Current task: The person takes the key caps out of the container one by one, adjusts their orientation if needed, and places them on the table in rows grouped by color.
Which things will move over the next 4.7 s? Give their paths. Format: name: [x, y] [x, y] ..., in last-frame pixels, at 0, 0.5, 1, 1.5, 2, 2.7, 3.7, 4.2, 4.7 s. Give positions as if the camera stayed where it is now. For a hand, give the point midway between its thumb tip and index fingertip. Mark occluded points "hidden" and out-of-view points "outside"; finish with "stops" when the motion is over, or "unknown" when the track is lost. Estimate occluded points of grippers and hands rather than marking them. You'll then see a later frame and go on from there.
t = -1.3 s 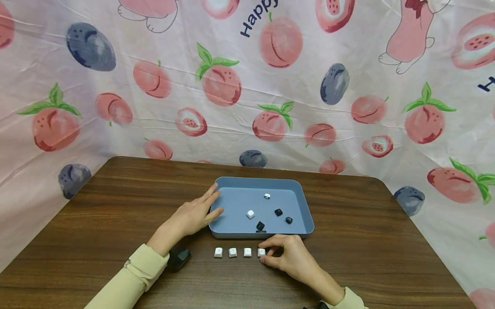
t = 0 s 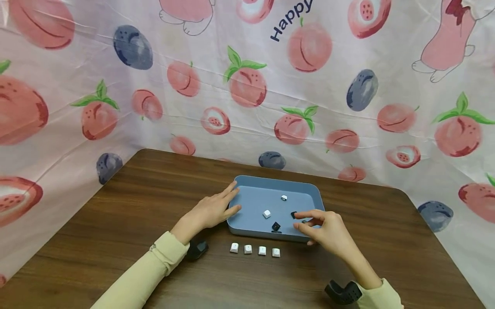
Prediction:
white keycap: [284, 197] [284, 197] [284, 197] [282, 199] [284, 201] [286, 198] [298, 230] [294, 251] [291, 254]
right hand: [285, 221] [283, 199] [274, 196] [272, 198] [273, 201] [276, 198] [287, 230] [284, 250] [280, 252]

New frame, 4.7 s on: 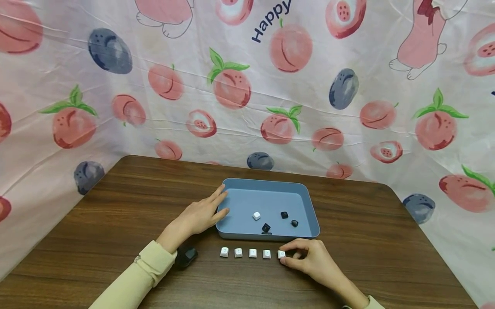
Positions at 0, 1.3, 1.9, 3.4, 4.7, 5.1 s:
white keycap: [256, 215] [256, 215] [256, 215] [256, 215] [285, 225] [296, 241]
right hand: [270, 253] [267, 248] [264, 218] [245, 215] [274, 226] [286, 241]

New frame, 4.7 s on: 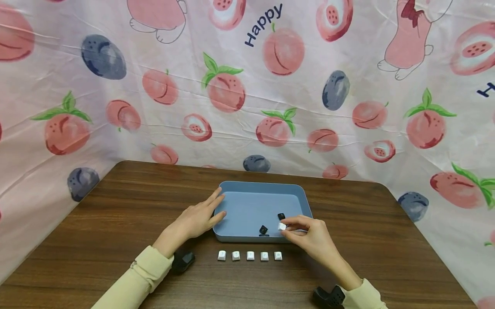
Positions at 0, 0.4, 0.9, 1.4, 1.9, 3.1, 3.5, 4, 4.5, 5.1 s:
white keycap: [282, 227] [293, 242] [292, 254] stops
right hand: [272, 227] [284, 243] [283, 254] [284, 255] [285, 254] [287, 221] [286, 219] [284, 218] [281, 224] [283, 225]

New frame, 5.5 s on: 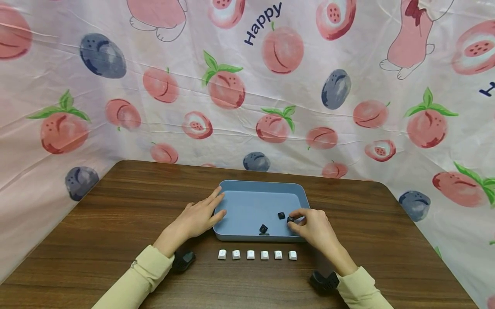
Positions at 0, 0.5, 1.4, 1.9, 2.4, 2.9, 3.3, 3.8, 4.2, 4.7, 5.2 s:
black keycap: [290, 220] [275, 226] [228, 267] [219, 270] stops
right hand: [280, 220] [264, 227] [217, 266] [209, 270] [208, 271] [208, 271] [210, 265] [234, 236] [257, 216] [271, 213] [270, 217]

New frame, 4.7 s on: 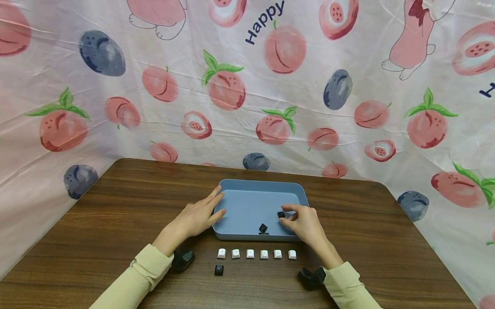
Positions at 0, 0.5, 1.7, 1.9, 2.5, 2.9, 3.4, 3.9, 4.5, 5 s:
black keycap: [281, 215] [280, 217] [281, 214] [278, 212] [260, 229] [241, 253] [236, 269] stops
right hand: [271, 213] [271, 216] [270, 214] [268, 214] [251, 230] [231, 252] [226, 267] [225, 268] [228, 259] [248, 231]

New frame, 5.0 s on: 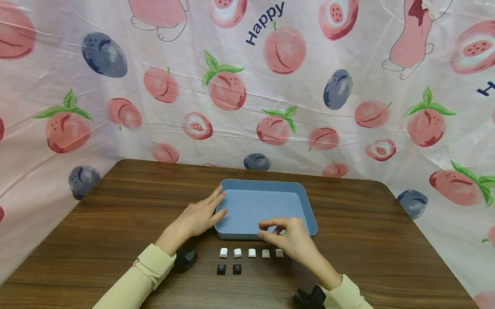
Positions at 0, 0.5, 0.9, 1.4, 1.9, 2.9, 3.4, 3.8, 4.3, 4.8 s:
black keycap: [264, 226] [264, 226] [264, 227] [265, 227] [268, 223] [263, 227] [254, 255] [252, 267] stops
right hand: [249, 230] [254, 223] [254, 226] [255, 229] [257, 224] [253, 229] [246, 254] [241, 267] stops

